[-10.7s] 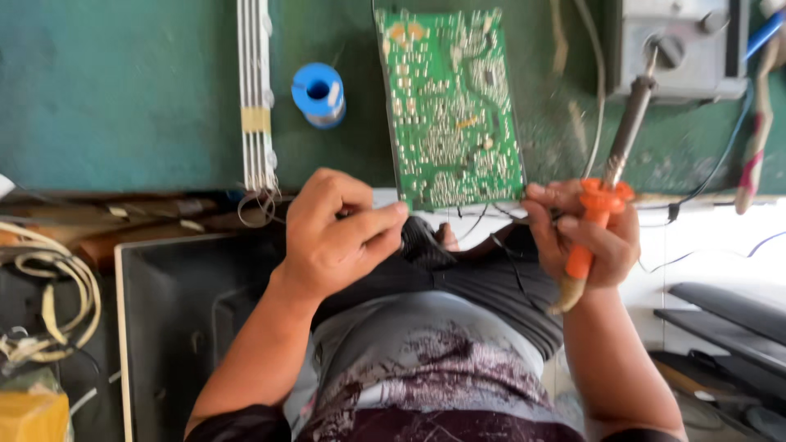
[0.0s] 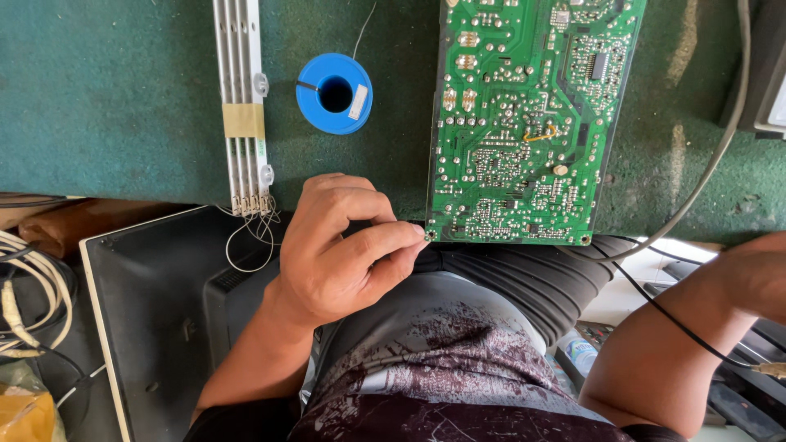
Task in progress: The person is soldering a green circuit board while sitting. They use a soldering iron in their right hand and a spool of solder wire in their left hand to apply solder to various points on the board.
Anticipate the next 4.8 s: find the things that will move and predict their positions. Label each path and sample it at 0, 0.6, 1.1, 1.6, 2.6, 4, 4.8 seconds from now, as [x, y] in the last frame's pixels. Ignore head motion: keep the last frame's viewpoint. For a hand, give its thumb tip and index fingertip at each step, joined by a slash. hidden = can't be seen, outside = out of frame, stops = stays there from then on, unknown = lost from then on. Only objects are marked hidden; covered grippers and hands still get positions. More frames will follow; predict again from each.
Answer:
orange-handled soldering iron: hidden hidden outside outside [714, 236] [687, 250] [683, 251]
left hand: [415, 232]/[413, 232] [434, 233]/[415, 221] [462, 249]/[422, 221] [430, 249]/[416, 241] [455, 256]/[436, 237] [448, 267]/[428, 240] [448, 265]/[428, 238]

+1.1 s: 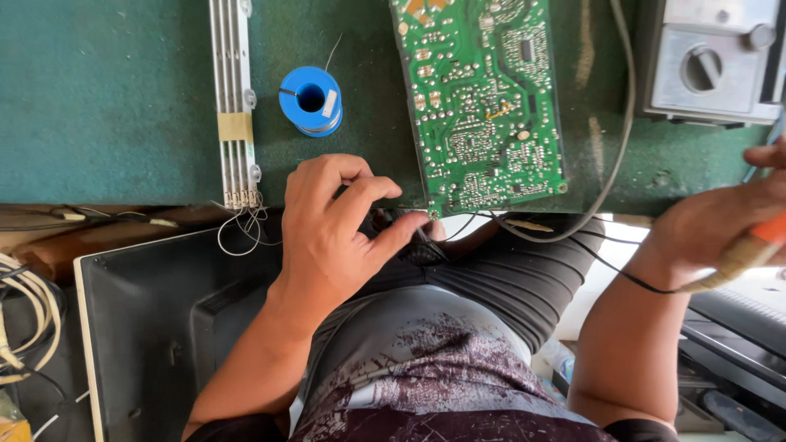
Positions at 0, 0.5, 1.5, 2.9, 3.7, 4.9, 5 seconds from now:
orange-handled soldering iron: [761, 239] [739, 152] [631, 193] [618, 212] stops
left hand: [428, 215]/[393, 194] [400, 216]/[388, 208] [420, 216]/[405, 204] [417, 230]/[399, 209] stops
right hand: outside/[758, 178] [587, 220]/[694, 170] [549, 209]/[606, 229] [540, 218]/[593, 243] [537, 224]/[586, 245] stops

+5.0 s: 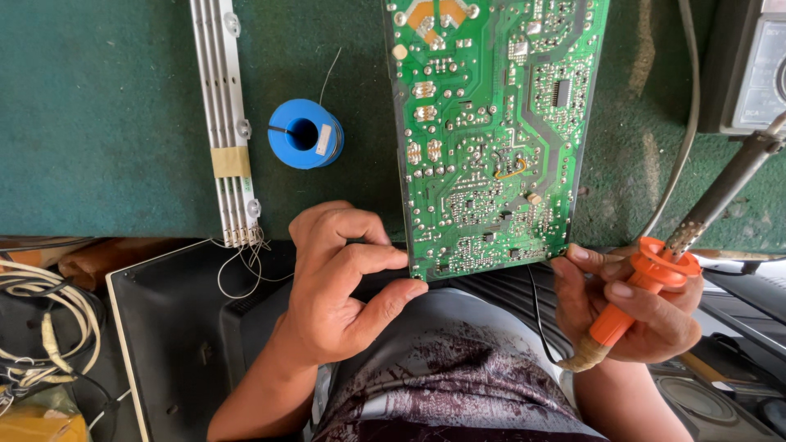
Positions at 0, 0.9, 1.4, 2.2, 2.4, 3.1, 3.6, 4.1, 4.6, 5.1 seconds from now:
green circuit board: [494, 135] [501, 131] [503, 131] [507, 130] [504, 131] [503, 133] [487, 124] [486, 102] stops
orange-handled soldering iron: [667, 260] [668, 258] [667, 257] [665, 259] [666, 257] [667, 259] [684, 253] [620, 409] [716, 230] [602, 331]
blue spool of solder wire: [305, 134] [305, 134] [305, 134] [305, 134] [305, 134] [305, 134] [305, 134] [305, 134] [312, 159] [429, 403]
left hand: [420, 284]/[401, 259] [417, 286]/[398, 264] [414, 287]/[398, 264] [417, 287]/[401, 264] [418, 286]/[399, 263] [416, 286]/[399, 265] [417, 269]/[398, 248] [327, 264]/[297, 229] [319, 198]/[278, 149] [483, 429]/[477, 425]
right hand: [570, 259]/[625, 294] [575, 258]/[627, 295] [574, 258]/[626, 296] [571, 256]/[624, 295] [571, 257]/[624, 294] [571, 258]/[621, 293] [581, 245]/[637, 290] [619, 405]/[602, 424] [587, 253]/[656, 251] [524, 399]/[606, 404]

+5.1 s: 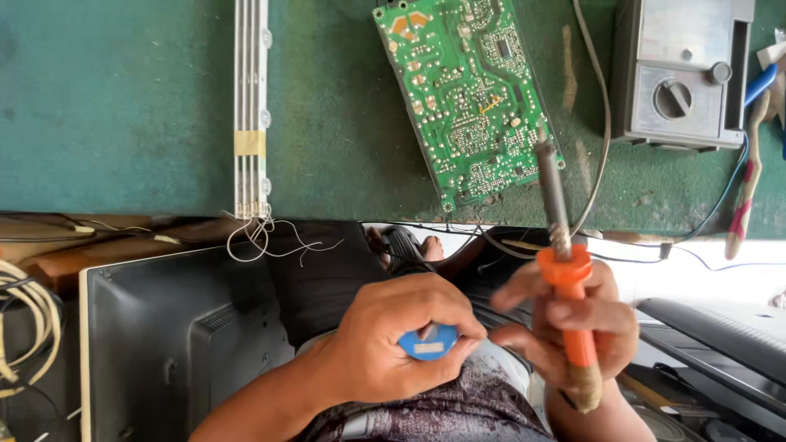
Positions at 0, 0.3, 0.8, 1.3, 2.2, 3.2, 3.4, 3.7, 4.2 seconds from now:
orange-handled soldering iron: [564, 260] [577, 266] [640, 300] [579, 290] [564, 281] [563, 278] [564, 279] [597, 316] [620, 291]
blue spool of solder wire: [427, 340] [436, 304] [391, 236] [404, 246] [407, 246] [410, 245] [405, 245] [407, 240] [396, 218]
left hand: [479, 337]/[475, 328] [484, 297]/[481, 290] [441, 205]/[432, 201] [445, 204]/[432, 198] [446, 205]/[434, 196] [448, 205]/[436, 194] [446, 205]/[433, 194] [452, 203]/[434, 185] [450, 190]/[430, 168]
right hand: [507, 334]/[572, 312] [514, 338]/[580, 314] [701, 321]/[648, 329] [599, 295]/[610, 295] [577, 305]/[587, 287] [579, 298]/[589, 287] [580, 300]/[589, 286] [634, 309]/[606, 314] [656, 295]/[620, 318]

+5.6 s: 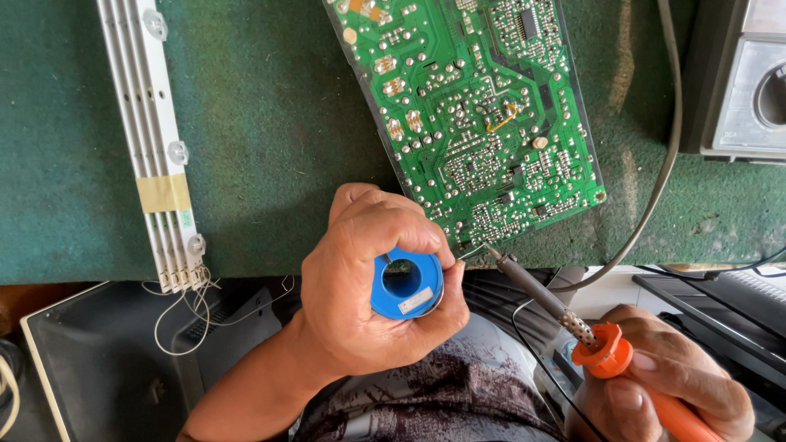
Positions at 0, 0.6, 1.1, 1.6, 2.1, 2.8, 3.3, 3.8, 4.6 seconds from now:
orange-handled soldering iron: [599, 347] [597, 349] [636, 421] [635, 416] [594, 383] [582, 373] stops
blue spool of solder wire: [405, 284] [397, 281] [386, 278] [383, 293] [410, 304] [405, 312] stops
left hand: [460, 266]/[429, 255] [460, 271]/[421, 249] [452, 268]/[408, 230] [454, 277]/[412, 249] [463, 279]/[441, 278] [456, 274]/[422, 282] [459, 272]/[433, 270] stops
right hand: [628, 383]/[635, 356] [620, 384]/[633, 363] [629, 428]/[629, 412] [657, 441]/[624, 419] [594, 431]/[617, 397] [574, 435]/[594, 380] [573, 434]/[601, 389] [570, 436]/[600, 388] [574, 431]/[585, 375]

